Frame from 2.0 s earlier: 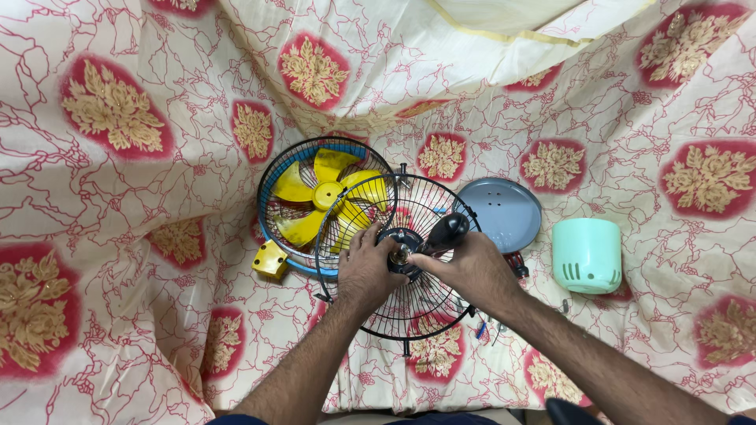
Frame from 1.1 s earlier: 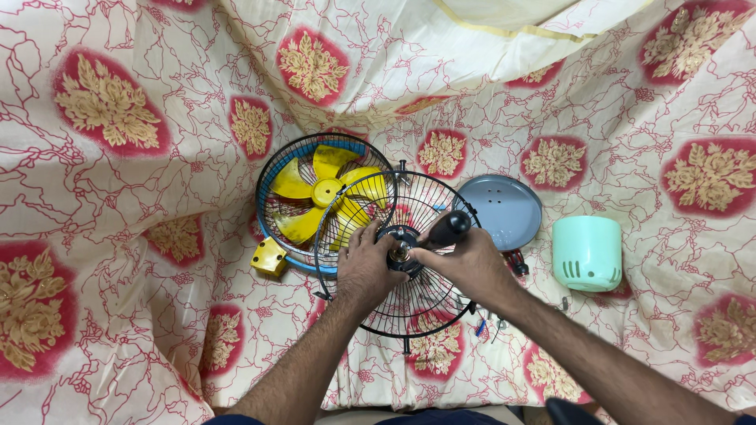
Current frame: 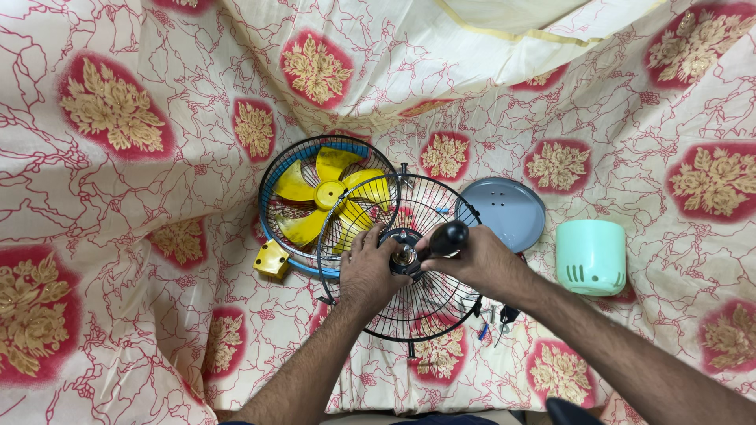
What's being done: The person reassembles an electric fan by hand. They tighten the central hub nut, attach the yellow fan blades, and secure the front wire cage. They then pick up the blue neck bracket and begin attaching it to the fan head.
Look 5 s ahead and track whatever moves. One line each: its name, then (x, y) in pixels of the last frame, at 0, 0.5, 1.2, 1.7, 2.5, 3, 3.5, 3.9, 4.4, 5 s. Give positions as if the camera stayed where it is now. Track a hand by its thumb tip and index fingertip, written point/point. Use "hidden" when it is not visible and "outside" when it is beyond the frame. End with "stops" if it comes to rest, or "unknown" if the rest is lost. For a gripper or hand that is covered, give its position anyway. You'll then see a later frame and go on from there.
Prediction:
left hand: (409, 287)/(397, 251) (408, 287)/(395, 250) (407, 286)/(396, 249) (408, 286)/(395, 249) (408, 287)/(395, 249) (408, 288)/(394, 249) (408, 287)/(397, 250) (409, 287)/(397, 249) (407, 285)/(395, 248) (405, 283)/(392, 230)
right hand: (424, 268)/(422, 253) (425, 265)/(418, 248) (433, 270)/(424, 253) (425, 265)/(435, 248) (414, 267)/(433, 266) (419, 269)/(425, 253) (429, 268)/(422, 251) (428, 263)/(442, 254) (423, 266)/(438, 257) (430, 274)/(435, 260)

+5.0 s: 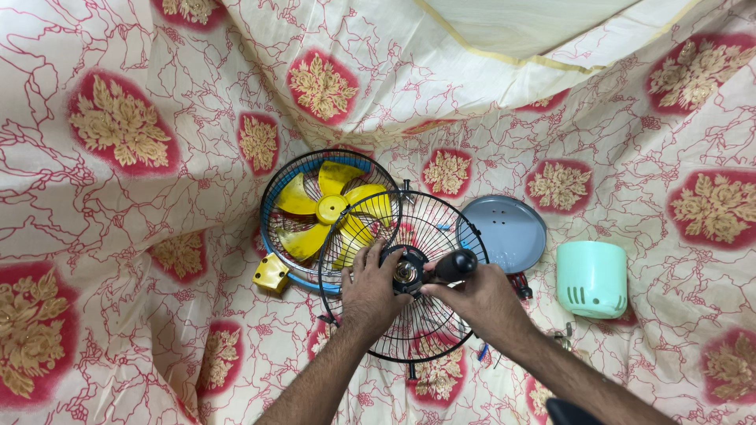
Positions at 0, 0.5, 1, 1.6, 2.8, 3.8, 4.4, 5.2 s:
black-handled screwdriver: (450, 268) (448, 263) (456, 254) (466, 266) (454, 263) (463, 255) stops
right hand: (433, 297)/(438, 282) (433, 289)/(426, 272) (424, 283)/(437, 267) (430, 284)/(444, 278) (430, 290)/(432, 272) (427, 282)/(444, 275) (433, 282)/(434, 265) (433, 282)/(433, 267)

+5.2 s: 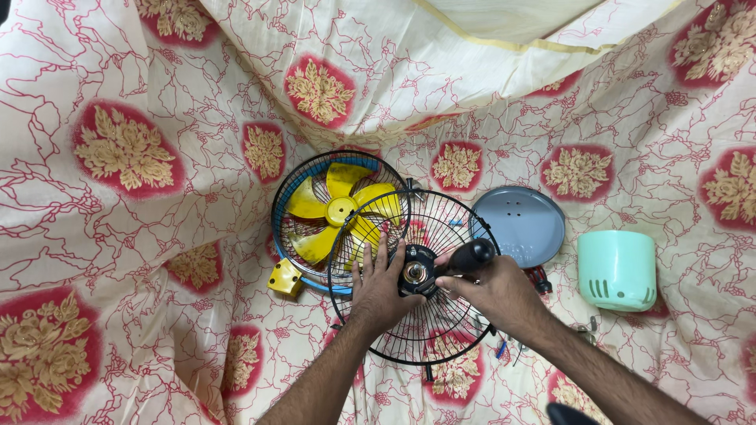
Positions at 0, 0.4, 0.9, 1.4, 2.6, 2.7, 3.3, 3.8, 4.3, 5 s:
black-handled screwdriver: (465, 259) (463, 259) (464, 263) (462, 269) (451, 230) (450, 232) (437, 235) (431, 219) (423, 219) (425, 227)
right hand: (439, 284)/(439, 268) (440, 286)/(434, 262) (437, 288)/(453, 285) (440, 294)/(437, 276) (431, 253)/(430, 237) (431, 253)/(428, 237) (425, 259)/(414, 248) (421, 249)/(409, 236) (416, 251)/(414, 231) (405, 254)/(418, 238)

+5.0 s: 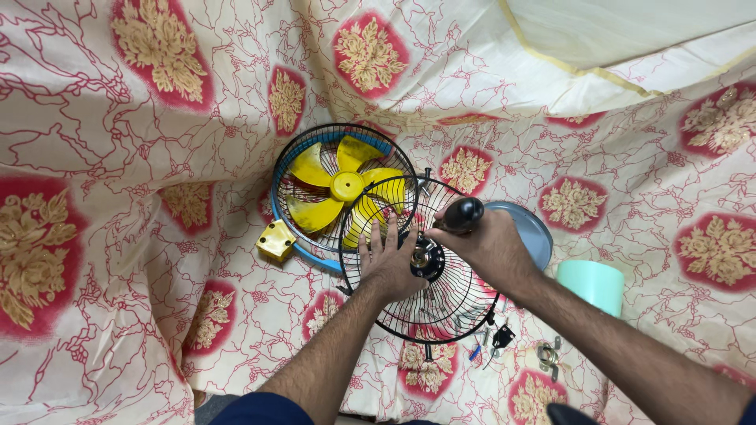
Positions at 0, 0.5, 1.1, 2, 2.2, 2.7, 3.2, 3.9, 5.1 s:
black-handled screwdriver: (457, 216) (455, 213) (456, 215) (455, 214) (460, 212) (447, 202) (457, 202) (453, 203) (437, 217)
right hand: (432, 238)/(445, 226) (444, 238)/(439, 218) (444, 244)/(437, 225) (434, 234)/(448, 227) (435, 229)/(453, 228) (438, 229)/(431, 212) (436, 223)/(451, 213) (440, 228)/(445, 208) (435, 238)/(433, 217)

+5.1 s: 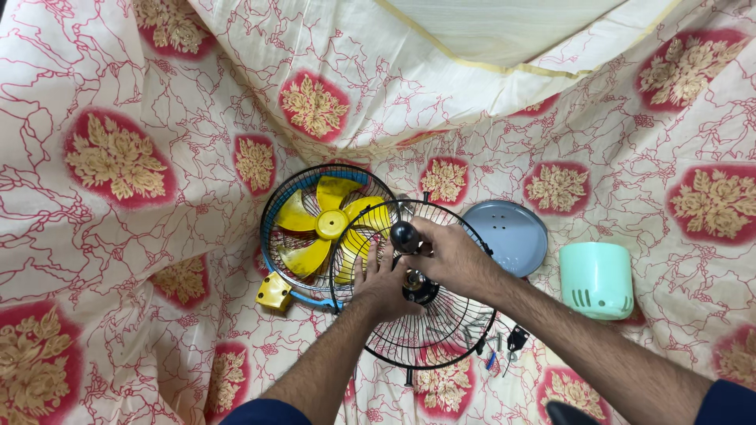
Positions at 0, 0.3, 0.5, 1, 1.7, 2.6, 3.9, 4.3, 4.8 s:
black-handled screwdriver: (405, 238) (402, 234) (401, 230) (413, 228) (430, 224) (405, 213) (415, 209) (412, 215) (406, 217)
right hand: (407, 260)/(402, 239) (410, 259)/(397, 240) (411, 254)/(399, 236) (402, 254)/(410, 220) (422, 253)/(412, 233) (408, 244)/(398, 226) (401, 240)/(420, 223) (411, 247)/(399, 231) (393, 247)/(399, 208)

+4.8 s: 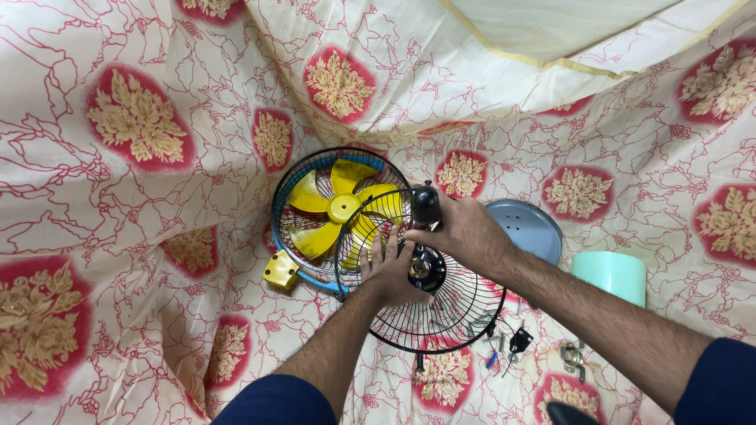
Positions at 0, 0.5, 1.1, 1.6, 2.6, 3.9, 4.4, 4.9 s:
black-handled screwdriver: (424, 208) (430, 208) (438, 199) (421, 209) (444, 213) (437, 199) (432, 216) (436, 206)
right hand: (409, 237)/(418, 198) (425, 240)/(412, 224) (417, 226)/(425, 218) (415, 240)/(422, 219) (421, 240)/(439, 233) (425, 232)/(415, 215) (428, 242)/(418, 224) (424, 232)/(421, 212)

